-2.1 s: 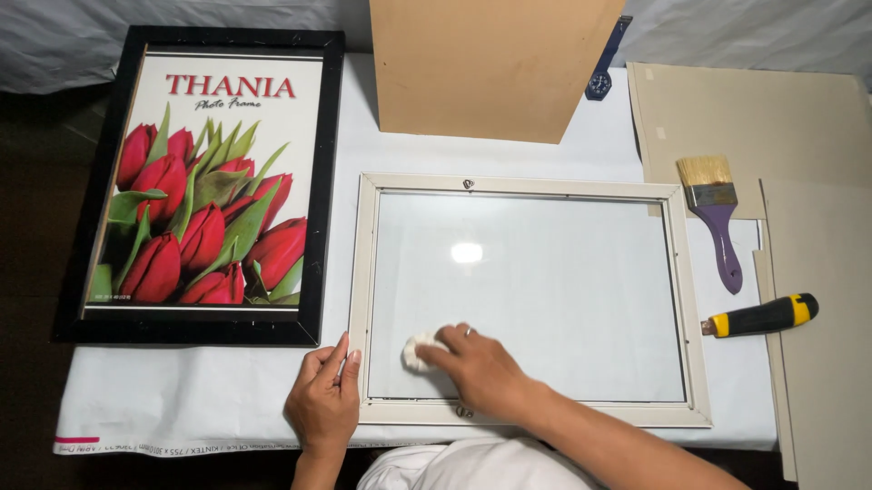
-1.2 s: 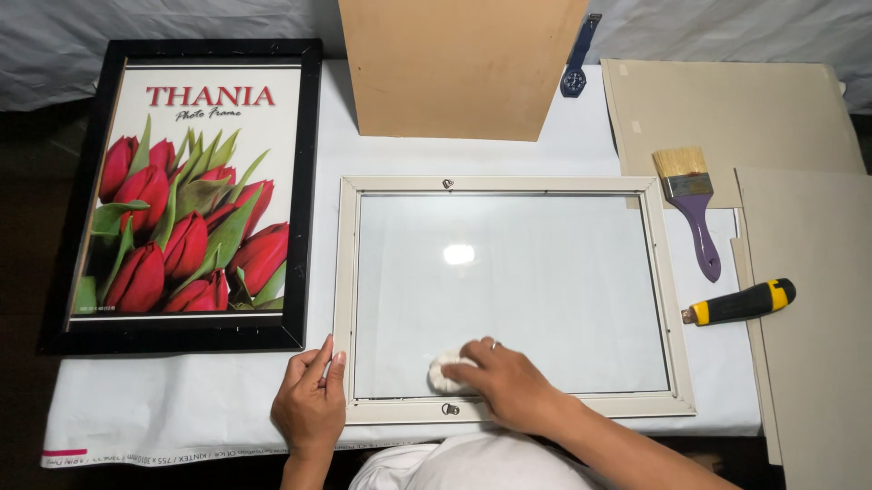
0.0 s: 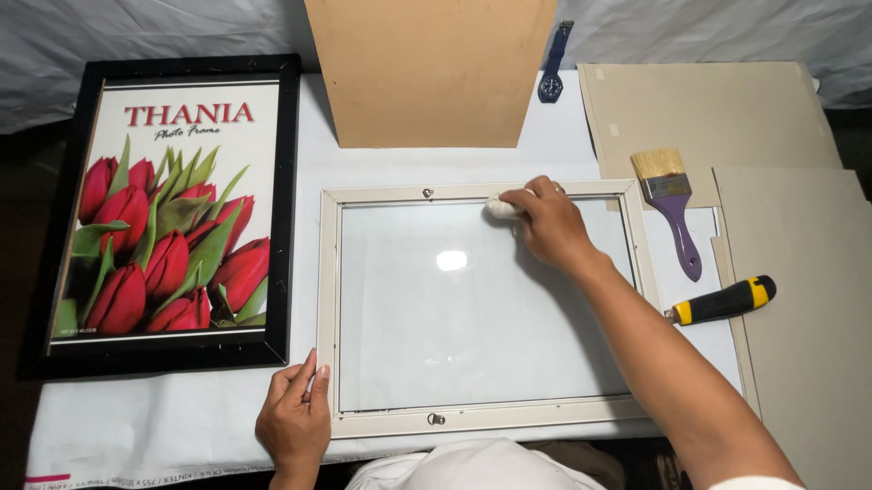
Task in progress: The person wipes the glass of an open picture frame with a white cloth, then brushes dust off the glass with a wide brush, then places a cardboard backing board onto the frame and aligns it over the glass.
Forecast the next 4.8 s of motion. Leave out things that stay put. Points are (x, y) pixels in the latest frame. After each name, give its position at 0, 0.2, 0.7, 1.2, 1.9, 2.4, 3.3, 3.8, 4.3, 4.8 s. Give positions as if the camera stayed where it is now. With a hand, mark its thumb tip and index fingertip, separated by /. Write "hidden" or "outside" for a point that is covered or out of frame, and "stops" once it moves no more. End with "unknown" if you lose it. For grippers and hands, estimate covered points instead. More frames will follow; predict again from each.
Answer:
white cloth: (501, 208) (499, 237) (535, 319) (544, 309) (586, 203) (609, 339) (352, 348) (633, 316) (436, 304) (475, 299)
right hand: (522, 216)/(506, 200) (523, 245)/(504, 230) (555, 313)/(529, 303) (569, 316)/(544, 304) (612, 208)/(592, 198) (638, 358)/(610, 342) (353, 373)/(362, 337) (638, 312)/(647, 284) (434, 318)/(442, 288) (487, 288)/(481, 271)

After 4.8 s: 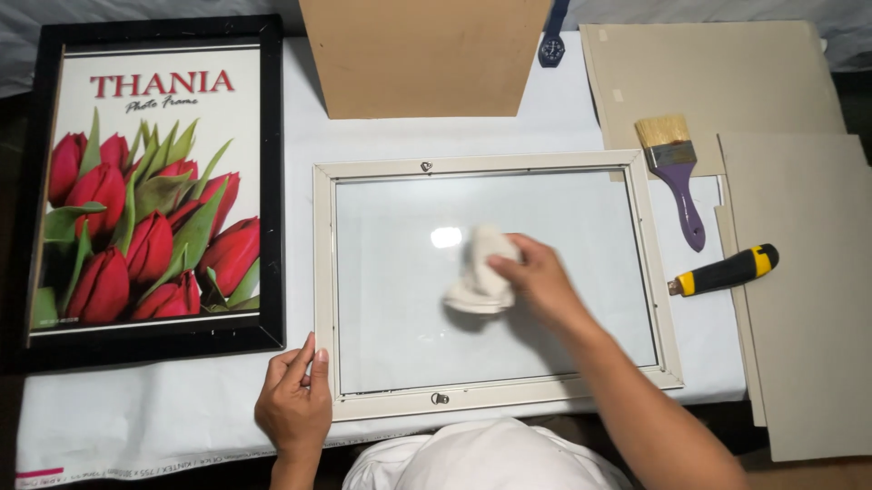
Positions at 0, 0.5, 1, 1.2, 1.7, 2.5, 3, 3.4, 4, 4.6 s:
white cloth: (480, 275) (605, 254) (345, 252) (354, 267) (600, 227) (434, 226) (552, 197) (355, 193) (358, 374) (400, 208)
left hand: (322, 355)/(312, 340) (325, 355)/(317, 340) (322, 358)/(316, 341) (318, 358)/(310, 342) (323, 356)/(315, 340) (320, 356)/(312, 342) (322, 355)/(314, 338) (324, 356)/(317, 342) (322, 356)/(315, 340) (432, 409)/(338, 363)
right hand: (492, 264)/(485, 247) (610, 254)/(613, 240) (349, 269)/(349, 254) (360, 251)/(354, 248) (599, 224)/(608, 214) (444, 214)/(437, 201) (554, 196)/(567, 182) (370, 204)/(365, 188) (396, 384)/(357, 366) (430, 220)/(402, 199)

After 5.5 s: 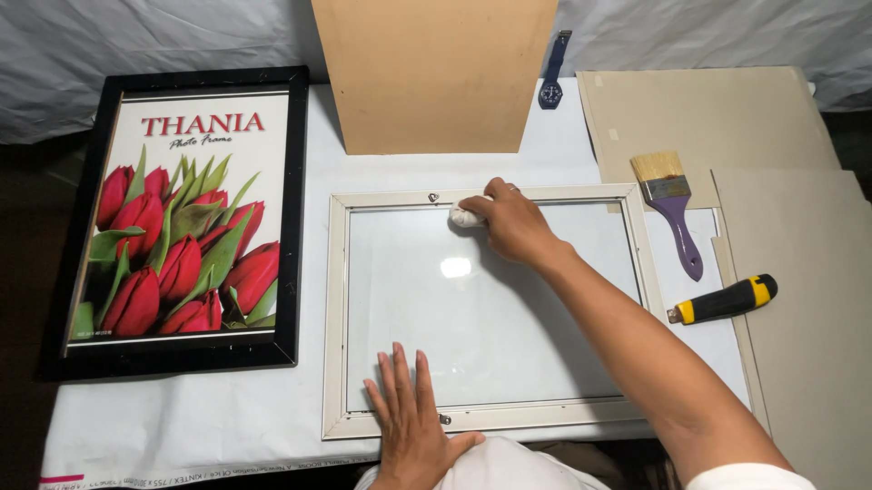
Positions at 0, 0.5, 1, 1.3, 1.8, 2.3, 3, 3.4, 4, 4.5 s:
white cloth: (465, 215) (474, 375) (511, 211) (520, 312) (568, 249) (567, 321) (585, 205) (612, 375) (450, 349) (354, 204)
left hand: (487, 440)/(418, 356) (490, 431)/(422, 352) (535, 431)/(507, 335) (535, 424)/(501, 337) (572, 442)/(545, 336) (573, 420)/(562, 334) (595, 418)/(599, 320) (597, 418)/(579, 321) (433, 332)/(453, 297) (364, 213)/(350, 207)
right hand: (493, 224)/(465, 207) (504, 389)/(473, 372) (533, 217)/(514, 205) (547, 318)/(521, 301) (592, 257)/(570, 239) (598, 331)/(566, 313) (613, 207)/(588, 204) (646, 396)/(611, 373) (449, 336)/(455, 317) (624, 225)/(647, 207)

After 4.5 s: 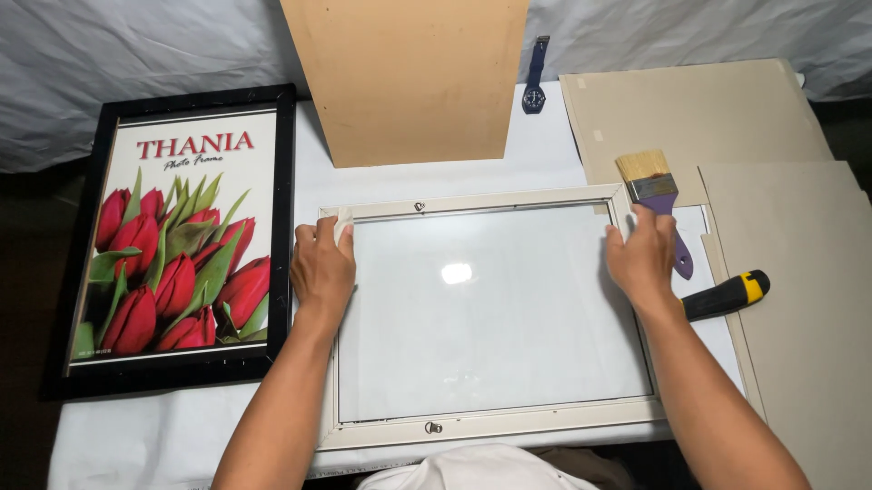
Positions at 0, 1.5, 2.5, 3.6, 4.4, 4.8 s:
white cloth: (338, 220) (491, 215) (615, 244) (563, 394) (454, 368) (558, 344)
left hand: (348, 229)/(335, 223) (493, 223)/(484, 221) (615, 248)/(607, 243) (561, 391)/(561, 393) (429, 342)/(428, 326) (414, 350)/(387, 315)
right hand: (611, 230)/(634, 211) (626, 233)/(630, 217) (630, 233)/(629, 218) (615, 230)/(627, 216) (486, 340)/(469, 303) (552, 333)/(563, 307)

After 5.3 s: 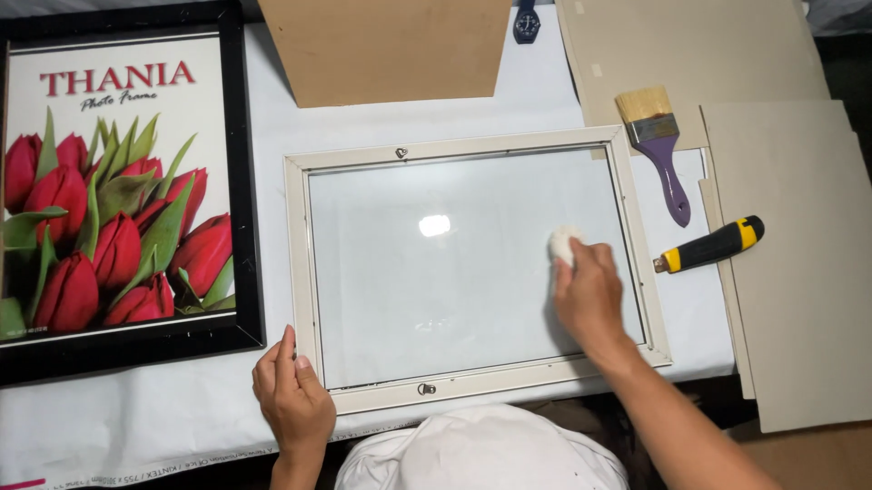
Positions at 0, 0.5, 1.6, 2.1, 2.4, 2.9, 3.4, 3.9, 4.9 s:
white cloth: (561, 246) (321, 298) (337, 186) (327, 275) (347, 386) (383, 178) (399, 372) (428, 183) (477, 189)
left hand: (303, 360)/(289, 328) (292, 363)/(276, 333) (305, 360)/(296, 335) (295, 364)/(274, 334) (299, 365)/(278, 337) (431, 406)/(419, 402) (431, 407)/(414, 409) (475, 396)/(456, 397) (502, 391)/(479, 393)
right hand: (563, 262)/(569, 238) (327, 320)/(326, 293) (350, 201)/(342, 179) (345, 285)/(324, 273) (374, 391)/(348, 386) (408, 198)/(381, 177) (433, 385)/(399, 376) (446, 200)/(432, 184) (499, 206)/(486, 193)

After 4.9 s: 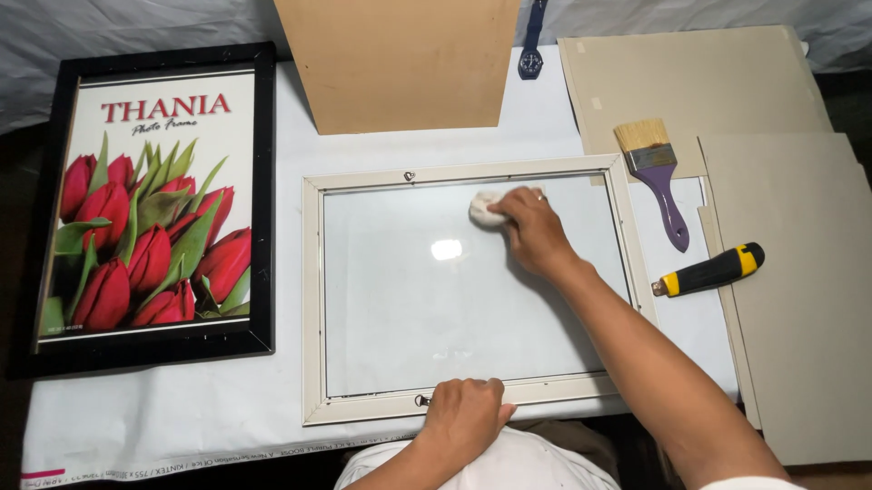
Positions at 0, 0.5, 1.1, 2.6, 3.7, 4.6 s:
white cloth: (486, 210) (526, 367) (543, 250) (606, 345) (683, 336) (683, 336)
wide brush with purple handle: (654, 173) (654, 173) (654, 173) (654, 173) (647, 169) (343, 201)
left hand: (507, 407)/(485, 408) (509, 410)/(491, 403) (549, 398)/(526, 398) (569, 390)/(547, 390) (313, 344)/(302, 322) (316, 354)/(301, 325)
right hand: (507, 226)/(495, 212) (551, 379)/(528, 373) (558, 269)/(546, 259) (615, 372)/(598, 356) (666, 224)/(688, 212) (350, 193)/(348, 192)

